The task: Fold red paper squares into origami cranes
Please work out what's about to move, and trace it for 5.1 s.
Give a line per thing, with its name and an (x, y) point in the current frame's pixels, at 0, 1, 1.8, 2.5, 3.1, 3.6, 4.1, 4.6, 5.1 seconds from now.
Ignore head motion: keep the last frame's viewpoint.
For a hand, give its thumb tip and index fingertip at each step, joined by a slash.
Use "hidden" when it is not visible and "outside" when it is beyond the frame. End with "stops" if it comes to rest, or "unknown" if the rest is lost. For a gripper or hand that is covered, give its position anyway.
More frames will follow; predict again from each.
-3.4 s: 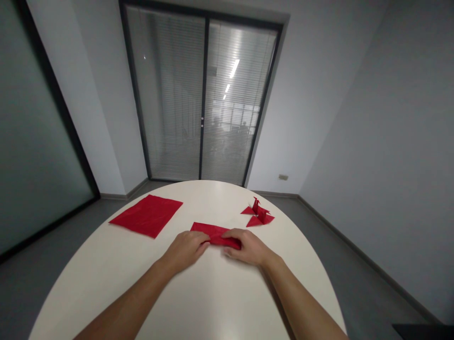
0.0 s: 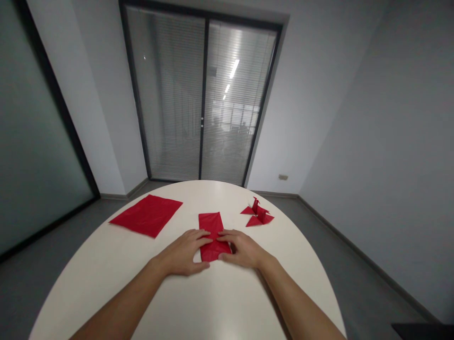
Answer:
left hand: (207, 266)/(215, 241) (199, 245)/(207, 243) (203, 235)/(204, 220) (204, 245)/(213, 232) (208, 250)/(215, 234) (210, 248)/(212, 233) (206, 244)/(209, 241) (209, 241)/(209, 243) (203, 234)/(207, 229)
right hand: (220, 258)/(215, 239) (222, 244)/(217, 242) (222, 235)/(223, 218) (220, 237)/(216, 224) (220, 242)/(215, 228) (224, 238)/(219, 226) (225, 239)/(219, 231) (219, 246)/(216, 239) (223, 239)/(219, 243)

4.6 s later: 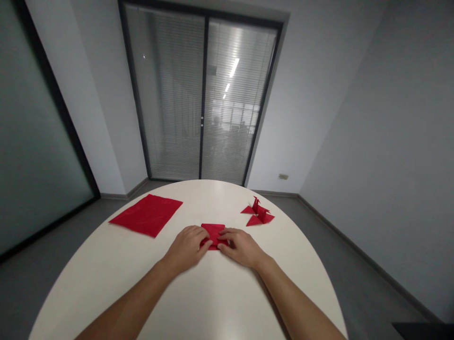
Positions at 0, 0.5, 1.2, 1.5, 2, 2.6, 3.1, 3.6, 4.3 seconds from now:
folded red paper: (214, 236) (212, 243) (214, 245) (214, 243) (214, 243) (218, 248) (212, 248) (216, 236) (219, 232)
left hand: (210, 241)/(209, 243) (204, 234)/(208, 229) (203, 225)/(205, 224) (201, 223)/(202, 222) (199, 221)/(200, 219) (213, 249)/(222, 237) (209, 250)/(216, 240) (215, 253)/(216, 251) (206, 245)/(217, 228)
right hand: (220, 245)/(217, 239) (223, 238)/(220, 243) (224, 241)/(218, 230) (224, 238)/(220, 228) (224, 241)/(221, 227) (226, 237)/(221, 228) (231, 248)/(218, 247) (224, 245)/(224, 248) (224, 242)/(221, 239)

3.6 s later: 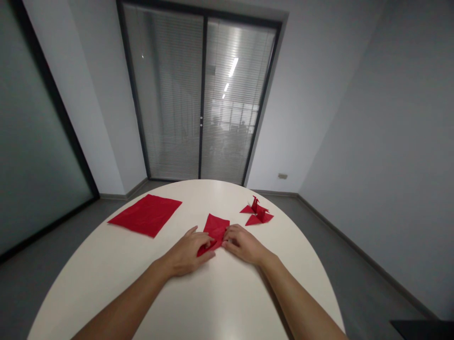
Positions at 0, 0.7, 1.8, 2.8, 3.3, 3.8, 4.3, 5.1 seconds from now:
left hand: (213, 252)/(214, 249) (204, 244)/(216, 227) (210, 249)/(210, 240) (206, 244)/(203, 227) (208, 243)/(214, 240) (204, 228)/(208, 227) (200, 233)/(203, 226) (209, 243)/(215, 235)
right hand: (222, 244)/(222, 247) (223, 241)/(220, 238) (221, 248)/(214, 241) (222, 248)/(215, 244) (223, 241)/(220, 245) (226, 233)/(224, 236) (225, 234)/(224, 223) (216, 249)/(210, 235)

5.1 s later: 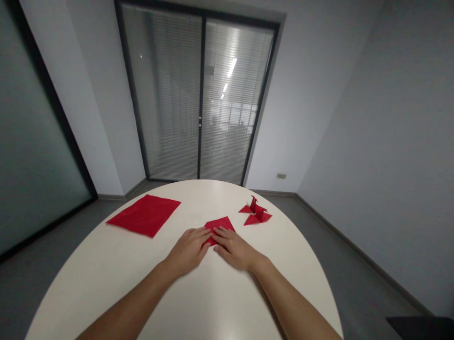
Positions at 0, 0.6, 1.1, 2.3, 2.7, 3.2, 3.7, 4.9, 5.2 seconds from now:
folded red paper: (216, 231) (215, 240) (217, 238) (216, 242) (216, 248) (213, 245) (212, 242) (213, 234) (213, 234)
left hand: (208, 243)/(214, 234) (215, 256)/(216, 240) (221, 267)/(217, 242) (217, 253)/(214, 241) (206, 248)/(216, 243) (209, 248)/(215, 239) (209, 250)/(213, 245) (201, 238)/(207, 225) (200, 238)/(208, 224)
right hand: (215, 248)/(209, 235) (222, 240)/(219, 231) (220, 242)/(223, 225) (225, 237)/(222, 231) (224, 240)/(215, 235) (223, 243)/(216, 238) (224, 254)/(217, 243) (223, 242)/(222, 242) (224, 243)/(221, 240)

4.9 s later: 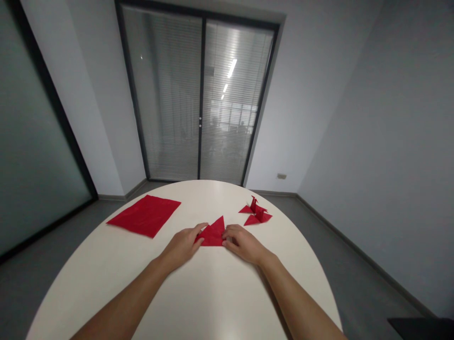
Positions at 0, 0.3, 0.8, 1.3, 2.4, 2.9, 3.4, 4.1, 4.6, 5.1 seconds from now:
left hand: (201, 238)/(207, 225) (200, 238)/(208, 224) (205, 243)/(214, 242) (216, 251)/(212, 234) (216, 256)/(215, 239) (207, 245)/(203, 231) (210, 247)/(209, 232) (209, 257)/(217, 239) (208, 240)/(216, 238) (207, 231)/(209, 228)
right hand: (223, 243)/(222, 242) (224, 243)/(221, 241) (225, 243)/(216, 234) (222, 246)/(216, 244) (222, 246)/(217, 231) (222, 246)/(216, 239) (219, 253)/(212, 248) (218, 248)/(213, 242) (219, 245)/(214, 240) (222, 234)/(219, 232)

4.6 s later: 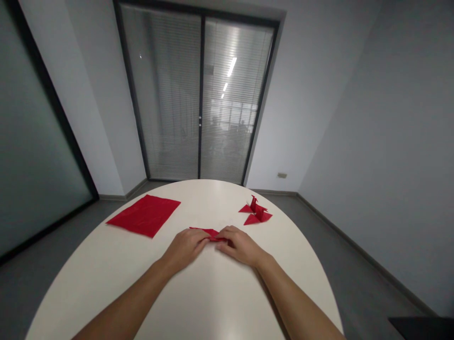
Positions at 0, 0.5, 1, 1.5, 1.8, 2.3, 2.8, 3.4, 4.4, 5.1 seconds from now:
left hand: (208, 240)/(215, 238) (206, 230)/(209, 228) (205, 230)/(209, 229) (202, 234)/(205, 227) (208, 232)/(206, 220) (213, 237)/(210, 221) (212, 233)/(210, 222) (205, 231)/(205, 219) (207, 233)/(213, 224) (199, 235)/(209, 232)
right hand: (218, 245)/(213, 240) (221, 234)/(218, 231) (222, 232)/(218, 225) (216, 254)/(210, 236) (217, 247)/(213, 237) (216, 243)/(213, 232) (214, 245)/(217, 237) (212, 240)/(214, 235) (220, 227)/(219, 221) (224, 228)/(217, 228)

